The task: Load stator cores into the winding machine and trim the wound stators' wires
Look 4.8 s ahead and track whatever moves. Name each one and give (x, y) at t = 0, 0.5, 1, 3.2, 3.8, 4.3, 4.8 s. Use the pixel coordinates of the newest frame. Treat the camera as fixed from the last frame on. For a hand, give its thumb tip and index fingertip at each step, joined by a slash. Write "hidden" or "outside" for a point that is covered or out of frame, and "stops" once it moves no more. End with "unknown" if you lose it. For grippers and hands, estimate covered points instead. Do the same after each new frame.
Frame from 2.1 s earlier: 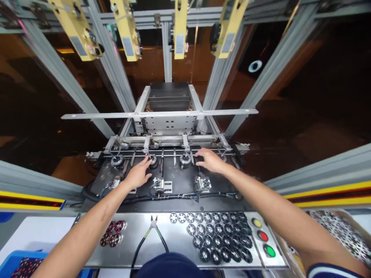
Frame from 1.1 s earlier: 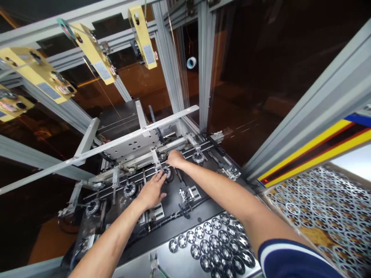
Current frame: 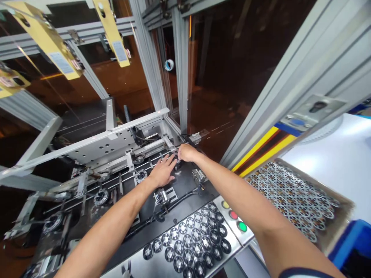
left hand: (173, 178)/(177, 160) (172, 177)/(179, 160) (172, 176)/(179, 160) outside outside unknown

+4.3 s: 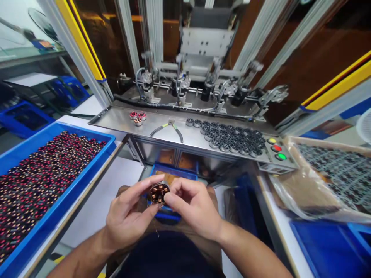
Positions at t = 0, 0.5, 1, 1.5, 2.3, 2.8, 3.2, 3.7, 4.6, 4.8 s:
copper-wound stator: (159, 194) (166, 196) (166, 190) (171, 200) (173, 200) (171, 201) (173, 207) (172, 203) stops
left hand: (156, 205)/(147, 181) (167, 207)/(153, 175) (170, 201)/(157, 167) (176, 214)/(167, 172) (172, 212)/(173, 185) (177, 210)/(173, 187) (174, 213)/(177, 195) (178, 215)/(175, 193) (178, 215)/(176, 190) (177, 214)/(178, 192)
right hand: (164, 196)/(171, 202) (184, 222)/(181, 213) (173, 232)/(171, 225) (180, 207)/(185, 220) (188, 201)/(191, 207) (183, 206)/(186, 205) (180, 205)/(183, 204) (189, 199)/(189, 209) (190, 204)/(191, 213) (184, 210)/(186, 212)

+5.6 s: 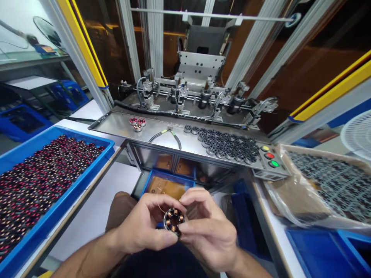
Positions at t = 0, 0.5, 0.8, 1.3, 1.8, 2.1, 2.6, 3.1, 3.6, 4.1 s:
copper-wound stator: (173, 220) (174, 213) (174, 214) (179, 223) (179, 216) (178, 212) (181, 204) (180, 210) (183, 221) (185, 219)
left hand: (176, 244)/(184, 211) (180, 229)/(182, 200) (179, 224)/(179, 198) (185, 246)/(190, 215) (189, 243)/(182, 201) (184, 228)/(176, 197) (175, 209)/(184, 197) (171, 219)/(179, 206) (179, 221)/(184, 215) (184, 236)/(180, 207)
right hand: (184, 234)/(180, 230) (195, 222)/(193, 228) (191, 231)/(188, 234) (187, 256)/(183, 233) (194, 229)/(189, 229) (194, 217)/(188, 220) (196, 208)/(191, 212) (196, 206)/(191, 215) (199, 226)/(194, 225) (194, 208)/(192, 225)

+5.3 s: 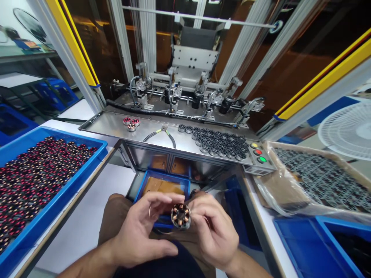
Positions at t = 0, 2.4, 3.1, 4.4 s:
copper-wound stator: (181, 215) (142, 205) (167, 201) (180, 194)
left hand: (176, 242)/(172, 202) (130, 218)/(143, 186) (166, 218)/(160, 188) (171, 214)/(164, 174)

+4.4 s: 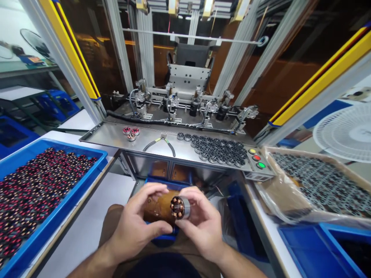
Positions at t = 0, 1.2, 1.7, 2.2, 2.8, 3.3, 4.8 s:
copper-wound stator: (180, 207) (172, 217) (162, 223) (123, 202) (116, 196) (135, 195) (150, 201)
green-and-black wire cutters: (161, 141) (161, 141) (161, 141) (161, 141) (164, 130) hidden (174, 230)
left hand: (171, 228)/(164, 186) (169, 224)/(183, 207) (163, 233)/(171, 216) (126, 212)/(125, 194) (114, 196)/(116, 187) (134, 195)/(135, 189) (152, 207)/(152, 192)
right hand: (178, 221)/(181, 200) (186, 223)/(187, 227) (177, 247)/(179, 226) (162, 171)/(164, 168) (172, 132)/(173, 130) unknown

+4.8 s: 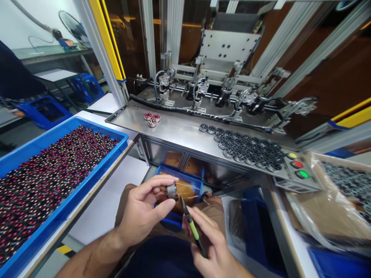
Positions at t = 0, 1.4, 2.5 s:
copper-wound stator: (172, 192) (173, 204) (174, 206)
green-and-black wire cutters: (192, 225) (194, 217) (199, 247)
left hand: (173, 199)/(174, 183) (170, 215)/(178, 205) (168, 214)/(172, 203)
right hand: (197, 244)/(186, 209) (198, 239)/(188, 203) outside/(185, 224)

